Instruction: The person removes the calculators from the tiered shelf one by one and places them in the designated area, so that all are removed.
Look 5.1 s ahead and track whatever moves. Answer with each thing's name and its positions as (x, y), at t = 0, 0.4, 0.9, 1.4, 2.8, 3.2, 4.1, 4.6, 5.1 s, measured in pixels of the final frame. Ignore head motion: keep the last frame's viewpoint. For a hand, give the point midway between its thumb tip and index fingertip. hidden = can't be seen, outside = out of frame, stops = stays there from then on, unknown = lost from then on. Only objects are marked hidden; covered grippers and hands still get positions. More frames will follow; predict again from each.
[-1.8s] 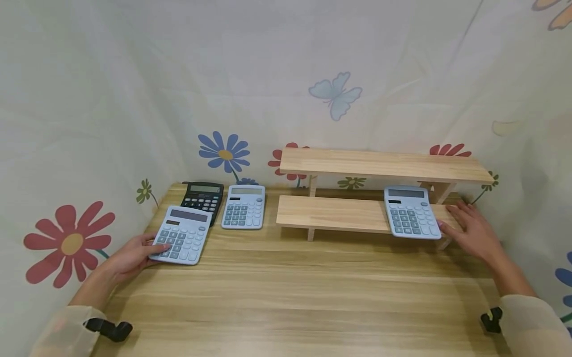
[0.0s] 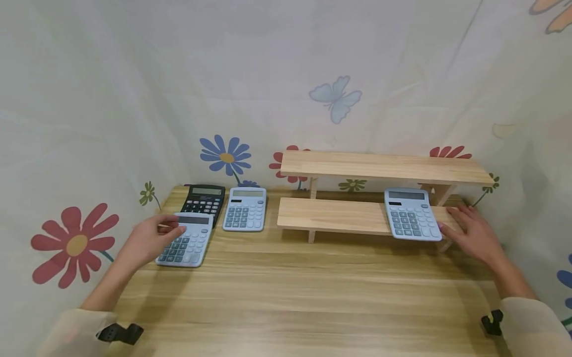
light blue calculator: (412, 215) (412, 215) (412, 215) (412, 215) (412, 215) (412, 216) (407, 227) stops
left hand: (181, 222) (234, 211) (304, 213) (358, 221) (390, 238) (390, 237) (383, 250) (381, 251) (379, 241)

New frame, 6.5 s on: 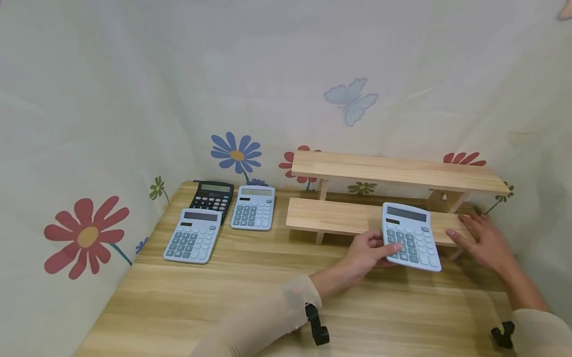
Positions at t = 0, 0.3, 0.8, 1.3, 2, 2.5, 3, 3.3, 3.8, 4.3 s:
light blue calculator: (410, 236) (387, 229) (330, 210) (303, 195) (250, 190) (245, 225) (250, 238) (250, 238) (249, 240) hidden
left hand: (388, 240) (365, 233) (309, 216) (281, 202) (230, 198) (226, 226) (232, 239) (231, 239) (226, 242) unknown

